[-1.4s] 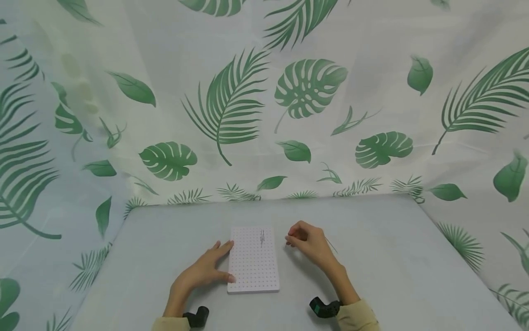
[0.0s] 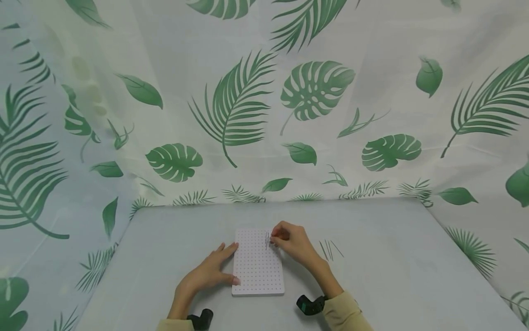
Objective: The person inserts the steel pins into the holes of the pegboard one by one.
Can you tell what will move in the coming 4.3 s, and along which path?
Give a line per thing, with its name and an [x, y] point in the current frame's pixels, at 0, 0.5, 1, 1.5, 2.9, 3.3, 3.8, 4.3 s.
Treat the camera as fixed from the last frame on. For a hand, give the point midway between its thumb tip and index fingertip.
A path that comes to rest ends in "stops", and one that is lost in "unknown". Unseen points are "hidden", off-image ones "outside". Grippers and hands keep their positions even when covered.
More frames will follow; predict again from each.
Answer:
right hand: [280, 238] [283, 240] [295, 243] [306, 245] [332, 250] stops

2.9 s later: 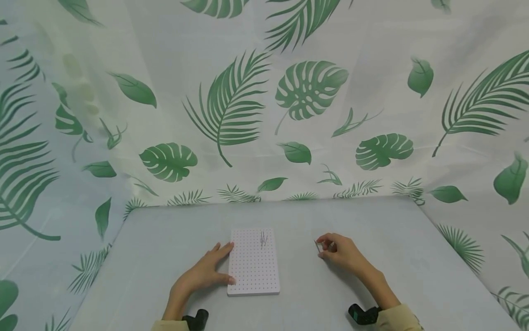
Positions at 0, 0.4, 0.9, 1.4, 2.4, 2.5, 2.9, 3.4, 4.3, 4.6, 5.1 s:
thin steel pin: [317, 246] [317, 246] [316, 246] [316, 248] [300, 246] [297, 246] [291, 244] [281, 243] [265, 241] stops
right hand: [327, 249] [324, 247] [323, 247] [325, 248] [308, 245] [306, 245] [299, 244] [290, 243] [274, 241] stops

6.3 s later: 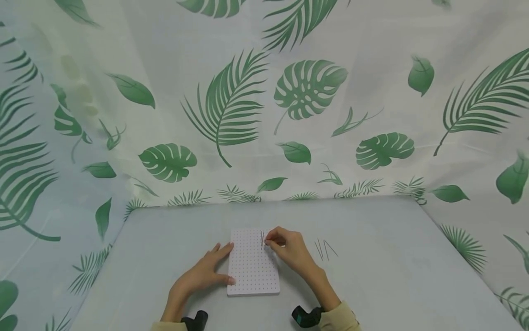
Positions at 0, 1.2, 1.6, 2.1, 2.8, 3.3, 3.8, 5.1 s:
thin steel pin: [317, 250] [317, 250] [317, 250] [317, 250] [317, 250] [317, 250] [319, 247] [315, 238]
right hand: [276, 241] [279, 241] [291, 235] [313, 231] [326, 242] [325, 249] [326, 248] [322, 235]

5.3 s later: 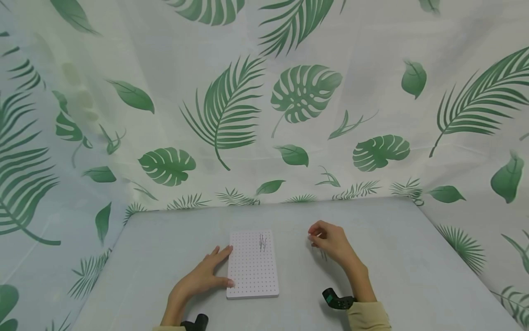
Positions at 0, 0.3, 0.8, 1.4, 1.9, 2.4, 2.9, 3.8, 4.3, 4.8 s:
thin steel pin: [311, 239] [307, 238] [300, 237] [293, 238] [285, 240] [275, 244] [266, 247] [264, 248] stops
right hand: [318, 235] [314, 234] [308, 235] [301, 235] [294, 238] [285, 242] [276, 247] [274, 248] stops

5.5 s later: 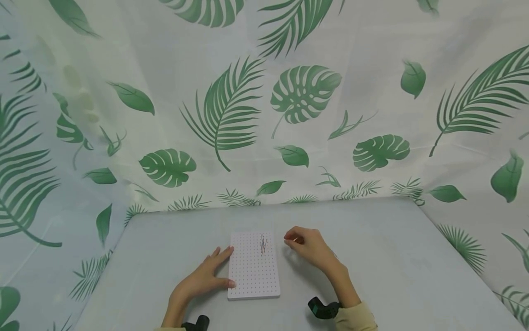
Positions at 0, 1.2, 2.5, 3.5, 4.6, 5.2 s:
thin steel pin: [321, 250] [321, 250] [321, 250] [319, 242] [284, 242] [270, 244]
right hand: [294, 241] [313, 242] [328, 249] [326, 240] [292, 240] [279, 240]

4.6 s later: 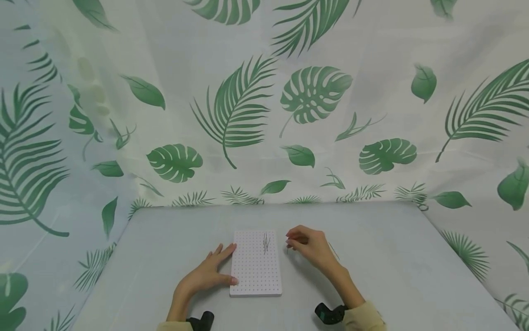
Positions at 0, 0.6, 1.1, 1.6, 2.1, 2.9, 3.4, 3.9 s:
thin steel pin: [288, 242] [274, 243] [269, 244] [268, 246] stops
right hand: [296, 240] [283, 239] [278, 240] [277, 243] [278, 244] [290, 248] [309, 251] [327, 252]

